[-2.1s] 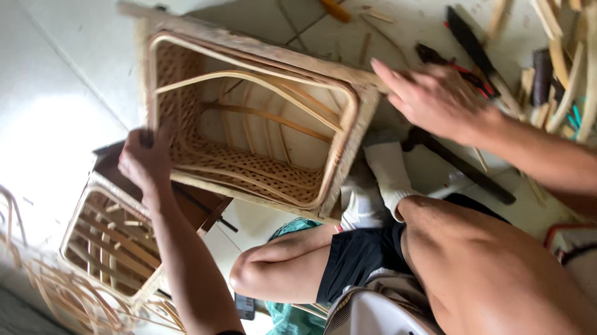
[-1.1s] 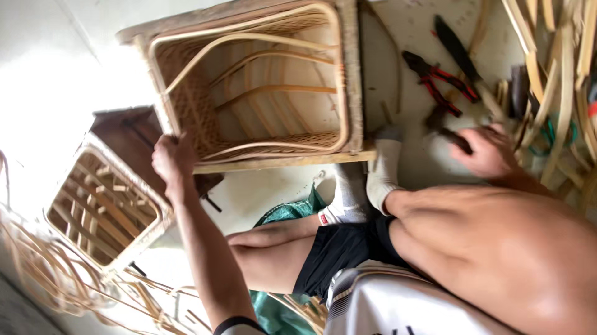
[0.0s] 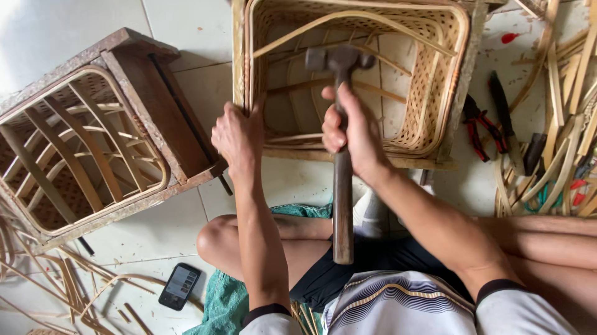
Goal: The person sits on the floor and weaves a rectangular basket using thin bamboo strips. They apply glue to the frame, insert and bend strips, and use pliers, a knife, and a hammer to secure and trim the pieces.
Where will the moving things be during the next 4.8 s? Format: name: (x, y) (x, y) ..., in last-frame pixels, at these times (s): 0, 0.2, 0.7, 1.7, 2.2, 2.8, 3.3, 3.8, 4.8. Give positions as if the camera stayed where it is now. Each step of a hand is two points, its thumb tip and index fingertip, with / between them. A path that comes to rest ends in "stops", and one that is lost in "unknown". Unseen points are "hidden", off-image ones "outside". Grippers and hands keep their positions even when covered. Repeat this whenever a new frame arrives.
woven basket in wooden mold frame: (353, 76) (352, 95) (349, 94) (353, 94) (343, 117) (339, 109) (344, 106) stops
ball-peen hammer: (342, 140) (324, 183) (321, 181) (324, 58) (396, 16) (479, 221) (470, 210) (468, 218) (468, 218)
left hand: (262, 99)/(244, 120) (277, 139)/(260, 156) (278, 154)/(255, 145) (281, 126)/(250, 111) (277, 140)/(250, 137) (305, 78)/(306, 68) (306, 58)/(300, 50) (299, 20)/(288, 57) (263, 85)/(264, 83)
right hand: (344, 89)/(323, 97) (324, 130)/(305, 137) (304, 137)/(291, 144) (290, 38)/(297, 43) (352, 8)/(351, 18) (470, 209)/(481, 197) (470, 193)/(476, 182) (337, 48)/(332, 69) (325, 53)/(314, 66)

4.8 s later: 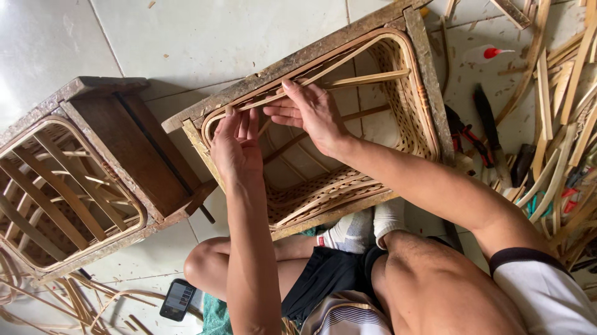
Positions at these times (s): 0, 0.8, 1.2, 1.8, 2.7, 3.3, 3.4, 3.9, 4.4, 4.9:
woven basket in wooden mold frame: (319, 130) (316, 136) (308, 140) (304, 138) (306, 140) (305, 135) (305, 136) (320, 126) (329, 126) (306, 133)
red and black pliers: (465, 138) (465, 138) (465, 138) (464, 147) (397, 115) (407, 114) (407, 122) (367, 156) (236, 120) (534, 170)
left hand: (233, 114)/(234, 110) (283, 49)/(273, 74) (324, 89)/(284, 42) (362, 56)/(320, 38) (342, 54)/(343, 37) (351, 46)/(343, 36) (363, 51)/(341, 34) (376, 42)/(326, 30) (384, 30)/(333, 25) (362, 59)/(322, 36)
right hand: (290, 83)/(281, 93) (307, 90)/(293, 90) (508, 180)/(495, 171) (465, 171)/(486, 146) (394, 130)/(375, 124) (405, 138)/(390, 136) (410, 143)/(391, 141) (385, 197)/(389, 188) (242, 145)/(275, 150) (507, 205)/(504, 204)

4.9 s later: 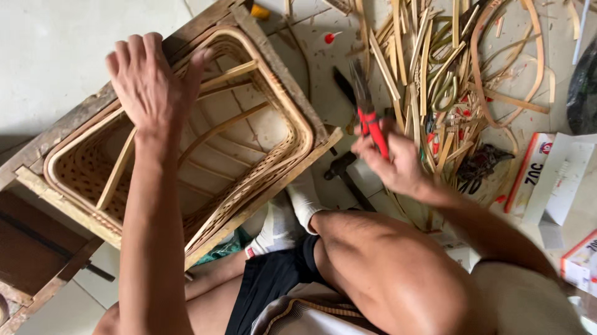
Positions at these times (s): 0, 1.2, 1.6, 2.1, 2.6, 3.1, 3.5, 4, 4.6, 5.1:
woven basket in wooden mold frame: (182, 140) (195, 133) (175, 138) (172, 141) (176, 140) (174, 141) (176, 142) (174, 141) (196, 132) (185, 142)
ball-peen hammer: (354, 189) (351, 175) (381, 172) (333, 103) (361, 109) (353, 150) (360, 170) (359, 188) (355, 180) (355, 180)
red and black pliers: (368, 114) (358, 132) stops
left hand: (209, 57)/(162, 42) (307, 97)/(289, 104) (308, 106)/(291, 110) (303, 111)/(291, 116) (287, 97)/(278, 106) (274, 76)/(266, 86) (274, 75)/(265, 84) (312, 148)/(303, 147) (269, 193)/(237, 159) (170, 254)/(123, 260)
right hand: (362, 148)/(361, 148) (343, 166)/(351, 153) (371, 171)/(372, 165) (318, 106)/(310, 91) (350, 122)/(345, 120) (349, 156)/(345, 150) (355, 176)/(351, 166) (345, 186)/(351, 172) (347, 158)/(348, 147) (349, 114)/(346, 102)

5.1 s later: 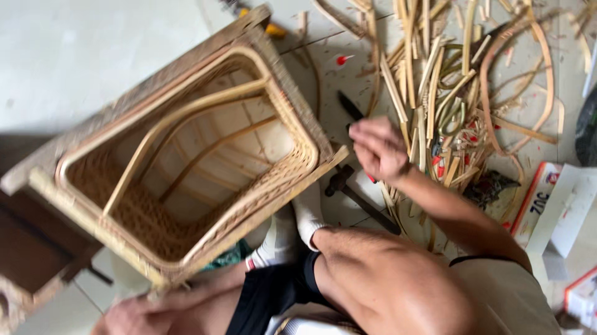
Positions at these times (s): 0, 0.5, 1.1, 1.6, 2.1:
woven basket in wooden mold frame: (191, 154) (191, 154) (191, 154) (178, 146) (179, 142)
short bamboo strip: hidden hidden hidden (11, 192) (76, 204)
left hand: (170, 264)/(124, 268) (133, 286)/(100, 293) (147, 259)/(125, 265) (125, 217)/(96, 220) (124, 218)/(86, 220)

